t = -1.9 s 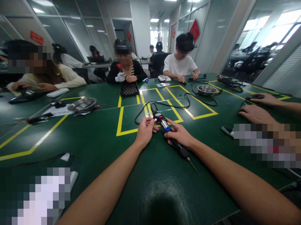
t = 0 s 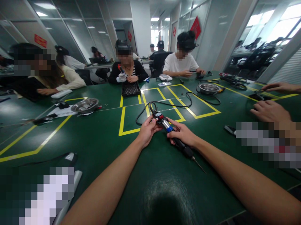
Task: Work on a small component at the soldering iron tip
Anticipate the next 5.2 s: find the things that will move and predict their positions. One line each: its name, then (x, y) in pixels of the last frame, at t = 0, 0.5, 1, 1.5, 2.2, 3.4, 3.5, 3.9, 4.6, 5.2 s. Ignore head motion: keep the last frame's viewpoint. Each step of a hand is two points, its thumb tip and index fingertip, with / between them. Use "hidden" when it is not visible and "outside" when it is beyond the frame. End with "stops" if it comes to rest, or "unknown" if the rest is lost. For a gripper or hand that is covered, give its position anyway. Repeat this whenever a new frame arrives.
black corded soldering-iron-like tool with blue band: (176, 138) (176, 138) (176, 138) (175, 138) (191, 122) (185, 130) (181, 133) (175, 136) (172, 138) (173, 138)
right hand: (168, 137)/(166, 118) (168, 137)/(165, 119) (165, 138)/(163, 119) (169, 137)/(161, 122) (187, 115)/(188, 110) (177, 124)/(174, 111) (173, 131)/(167, 116) (169, 137)/(161, 122) (167, 125)/(164, 131) (167, 129)/(167, 132)

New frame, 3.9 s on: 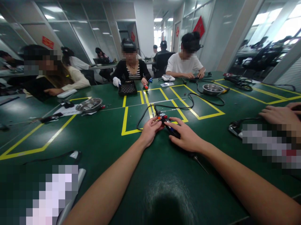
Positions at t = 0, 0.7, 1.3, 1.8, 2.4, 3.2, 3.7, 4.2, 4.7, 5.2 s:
left hand: (163, 123)/(160, 118) (160, 122)/(158, 117) (160, 121)/(157, 117) (158, 121)/(157, 116) (159, 121)/(156, 118) (156, 120)/(154, 119) (156, 118)/(154, 119) (156, 118)/(156, 122) (158, 119)/(159, 117) (159, 119)/(160, 120)
right hand: (171, 137)/(164, 122) (170, 125)/(166, 131) (169, 129)/(169, 132) stops

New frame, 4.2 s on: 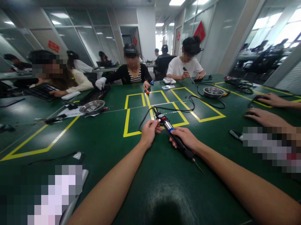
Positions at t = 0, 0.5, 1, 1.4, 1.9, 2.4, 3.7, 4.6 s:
black corded soldering-iron-like tool with blue band: (177, 139) (177, 139) (177, 139) (178, 139) (180, 139) (178, 139) (193, 129) (176, 140)
left hand: (158, 120)/(158, 123) (159, 120)/(161, 118) (160, 121)/(162, 122) (160, 121)/(159, 124) (160, 120)/(163, 119) (159, 120)/(162, 119) (167, 127)/(166, 125) (163, 123)/(159, 118)
right hand: (170, 131)/(171, 134) (170, 131)/(171, 134) (170, 132)/(170, 134) (171, 131)/(171, 134) (173, 130)/(171, 134) (171, 139)/(163, 123) (186, 120)/(187, 111) (169, 135)/(169, 122)

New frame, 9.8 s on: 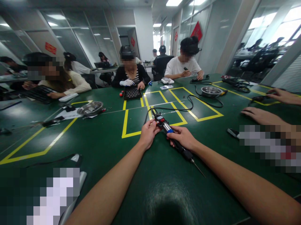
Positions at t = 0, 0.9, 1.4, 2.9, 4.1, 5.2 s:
black corded soldering-iron-like tool with blue band: (176, 141) (176, 141) (179, 140) (184, 132) (182, 136) (176, 139)
left hand: (156, 120)/(157, 119) (158, 121)/(160, 120) (161, 122)/(161, 121) (128, 97)/(128, 103) (165, 125)/(167, 124) (161, 117)/(163, 120)
right hand: (167, 135)/(166, 130) (166, 135)/(165, 129) (172, 135)/(167, 120) (177, 125)/(179, 116) (174, 131)/(173, 117) (168, 136)/(167, 120)

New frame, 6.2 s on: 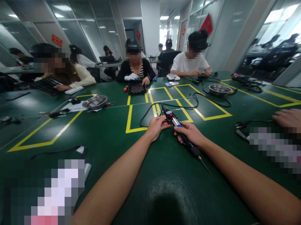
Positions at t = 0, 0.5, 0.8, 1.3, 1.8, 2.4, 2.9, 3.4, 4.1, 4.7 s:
right hand: (174, 128)/(174, 125) (175, 127)/(175, 125) (175, 127)/(175, 125) (175, 127)/(175, 126) (181, 119)/(176, 132) (176, 125)/(175, 130) (174, 127)/(176, 131) (174, 128)/(176, 132) (175, 128)/(176, 132) (175, 130)/(174, 118)

